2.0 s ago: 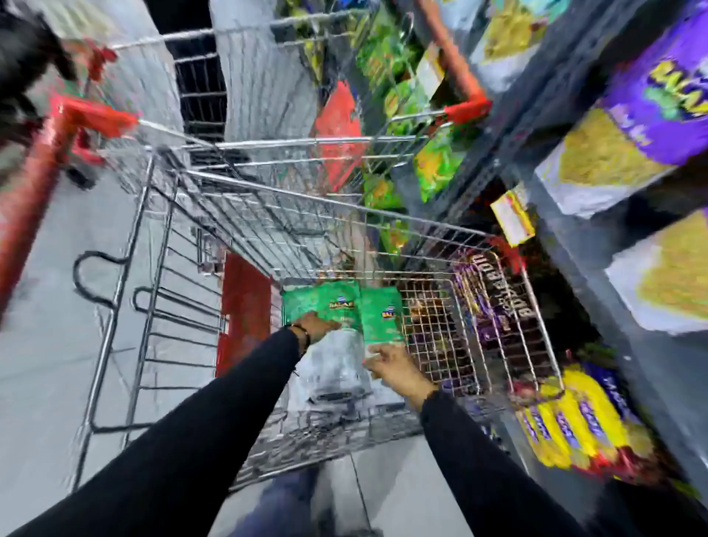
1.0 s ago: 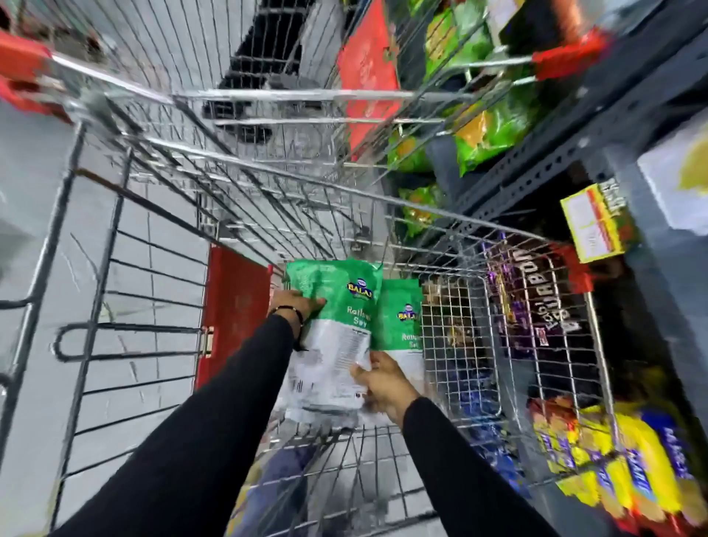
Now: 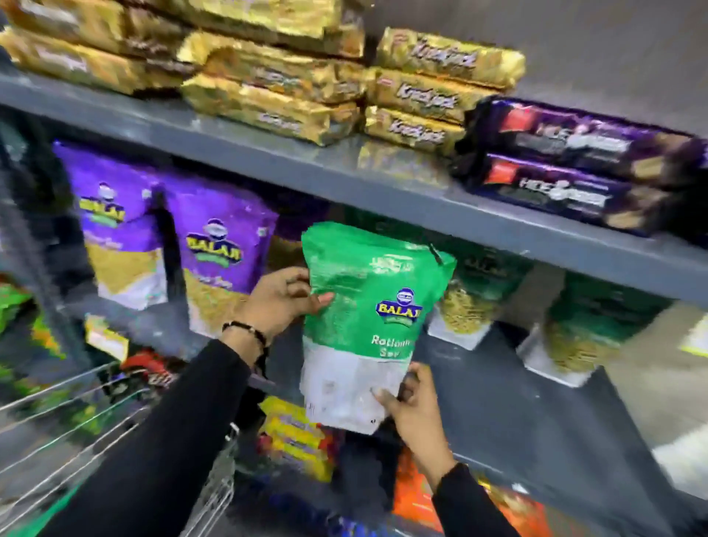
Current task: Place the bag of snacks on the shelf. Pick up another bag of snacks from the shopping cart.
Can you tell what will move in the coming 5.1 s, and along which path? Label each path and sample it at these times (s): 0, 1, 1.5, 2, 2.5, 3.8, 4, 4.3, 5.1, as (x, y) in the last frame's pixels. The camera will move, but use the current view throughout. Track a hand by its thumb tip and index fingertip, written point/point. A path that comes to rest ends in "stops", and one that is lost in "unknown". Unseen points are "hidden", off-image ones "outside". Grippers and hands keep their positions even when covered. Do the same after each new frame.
green Balaji Ratlami Sev bag: (363, 327) (361, 310) (368, 307) (372, 310) (353, 309) stops
green Balaji Ratlami Sev bag: outside outside outside outside outside outside (10, 515) (53, 431) (486, 359)
left hand: (326, 303)/(325, 289) (382, 298)/(362, 286) (337, 291)/(329, 274) (333, 295)/(326, 284) (75, 423)/(65, 420) outside outside (24, 407)/outside (447, 335)/(436, 317)
right hand: (376, 396)/(394, 378) (333, 378)/(362, 334) (389, 339)/(392, 329) (400, 338)/(422, 324) (155, 413)/(141, 409) outside outside/(46, 532) (123, 454)/(115, 425) (483, 398)/(491, 383)

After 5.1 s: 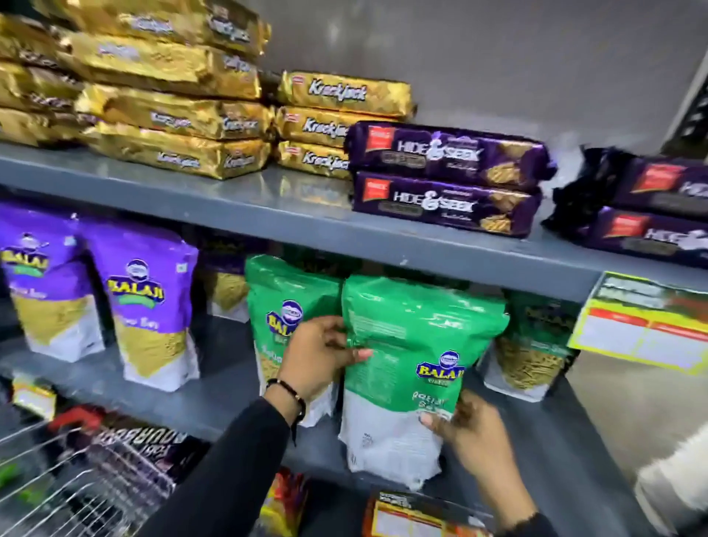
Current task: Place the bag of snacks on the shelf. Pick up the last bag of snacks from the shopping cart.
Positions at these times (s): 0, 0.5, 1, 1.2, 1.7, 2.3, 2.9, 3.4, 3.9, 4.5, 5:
green Balaji Ratlami Sev bag: (407, 379) (416, 376) (444, 378) (446, 377) (425, 367) stops
green Balaji Ratlami Sev bag: outside outside outside outside outside outside outside outside outside outside (348, 412)
left hand: (370, 357)/(356, 339) (385, 355)/(365, 334) (489, 428)/(470, 401) (415, 353)/(395, 328) (403, 332)/(384, 335) (257, 427)/(258, 426) outside outside outside outside (323, 387)/(270, 406)
right hand: (411, 422)/(426, 405) (410, 446)/(426, 436) (420, 446)/(440, 409) (471, 419)/(465, 401) (455, 396)/(446, 394) (273, 415)/(268, 413) outside outside outside outside (373, 463)/(387, 404)

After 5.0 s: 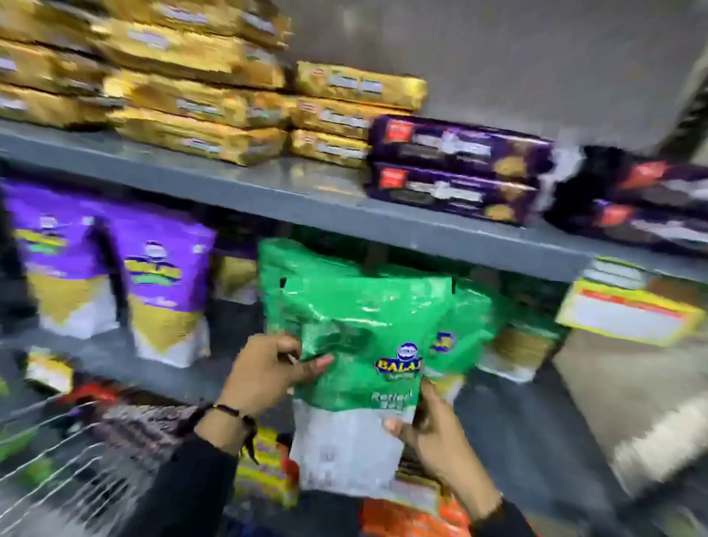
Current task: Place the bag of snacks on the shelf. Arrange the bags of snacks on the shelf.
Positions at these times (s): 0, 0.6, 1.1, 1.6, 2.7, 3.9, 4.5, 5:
green Balaji Ratlami Sev bag: (293, 266) (293, 266) (293, 266) (293, 266) (293, 266) (274, 316) (274, 316) (281, 318)
green Balaji Ratlami Sev bag: (356, 382) (548, 401) (561, 397) (566, 400) (564, 384) stops
left hand: (335, 359)/(286, 376) (531, 376)/(511, 374) (549, 380)/(513, 378) (609, 429)/(613, 405) (467, 410)/(474, 399) (252, 320)/(250, 309) stops
right hand: (379, 426)/(391, 377) (552, 440)/(573, 414) (487, 459)/(518, 435) (547, 438)/(560, 409) (511, 420)/(522, 411) (303, 365)/(312, 353) (299, 363)/(310, 350) (300, 363)/(312, 347)

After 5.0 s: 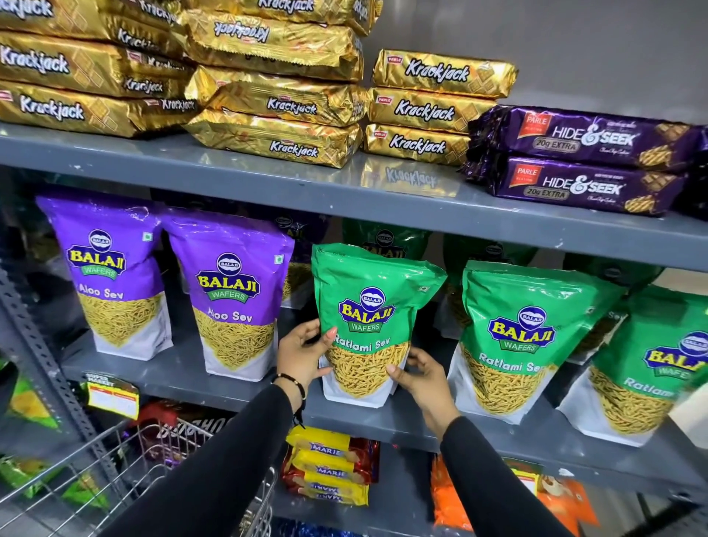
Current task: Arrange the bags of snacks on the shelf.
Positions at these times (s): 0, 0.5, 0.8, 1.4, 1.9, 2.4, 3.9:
green Balaji Ratlami Sev bag: (520, 340) (520, 340) (516, 340) (512, 349) stops
left hand: (336, 332)/(327, 320) (458, 368)/(440, 341) (488, 363)/(454, 329) (484, 376)/(467, 352) (483, 379)/(462, 351) (645, 425)/(623, 386) (656, 402)/(595, 358)
right hand: (388, 368)/(395, 351) (496, 379)/(502, 380) (531, 392)/(552, 377) (523, 396)/(529, 381) (523, 397)/(532, 380) (667, 424)/(692, 414) (673, 422)/(685, 393)

